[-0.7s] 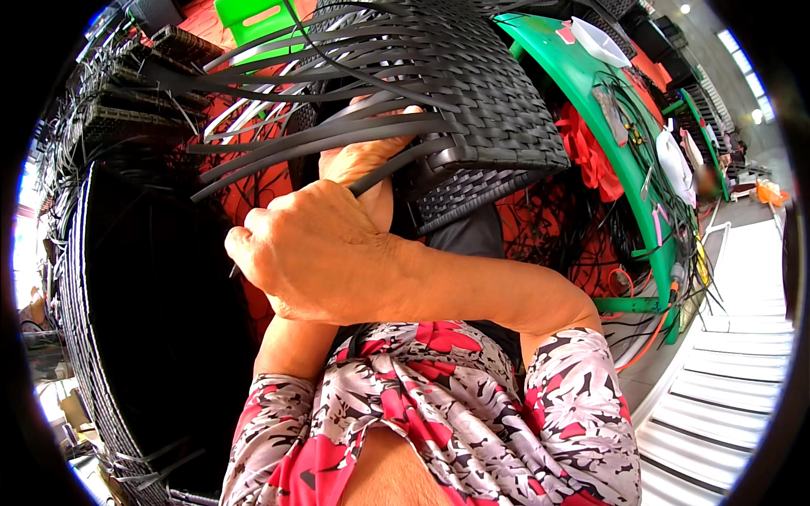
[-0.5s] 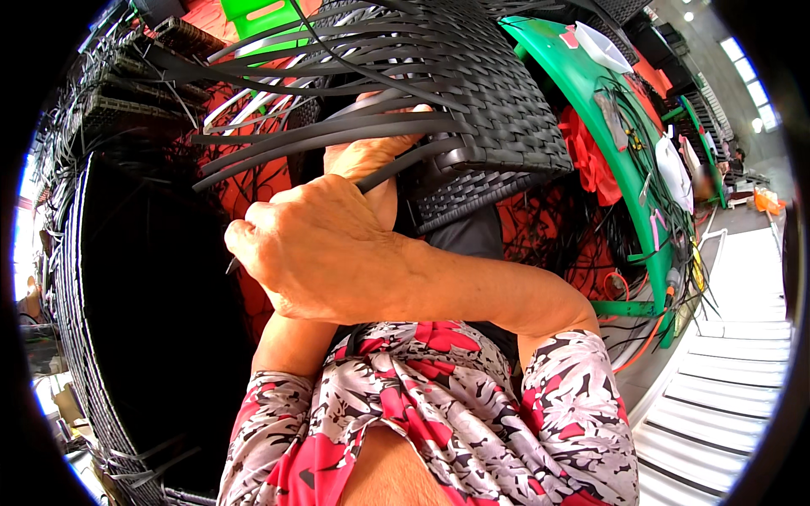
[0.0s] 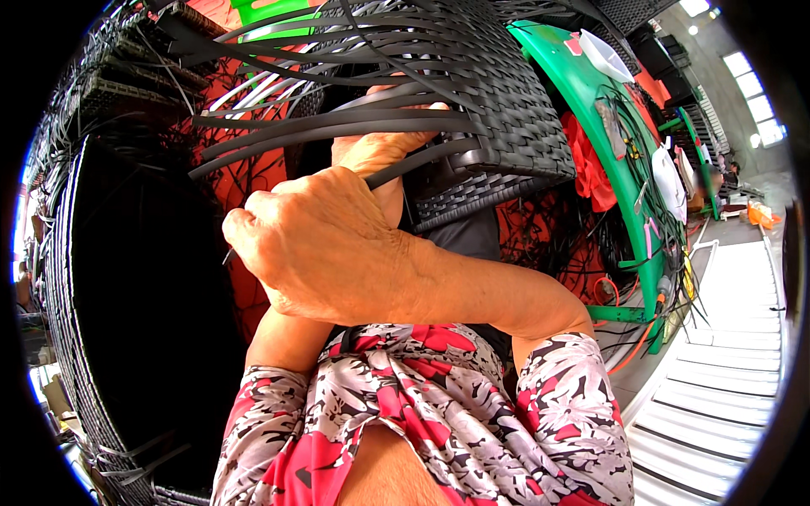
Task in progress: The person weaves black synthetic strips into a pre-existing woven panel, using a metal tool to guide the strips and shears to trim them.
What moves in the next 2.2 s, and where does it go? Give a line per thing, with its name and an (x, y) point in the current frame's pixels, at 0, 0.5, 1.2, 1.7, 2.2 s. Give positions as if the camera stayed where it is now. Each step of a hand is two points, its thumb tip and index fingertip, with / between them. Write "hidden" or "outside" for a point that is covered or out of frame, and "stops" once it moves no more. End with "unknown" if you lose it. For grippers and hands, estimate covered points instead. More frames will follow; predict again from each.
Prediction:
black synthetic weaving strip: (387, 173) (380, 175) (397, 178) (576, 142) (548, 97)
left hand: (430, 102)/(428, 81) (445, 96)/(438, 74) (453, 121)/(440, 93) (457, 128)/(453, 92) (460, 122)/(444, 104)
right hand: (273, 257)/(271, 238) (217, 249)/(228, 234) (254, 303)/(263, 276) (538, 133)/(539, 121) (494, 159)/(486, 155)

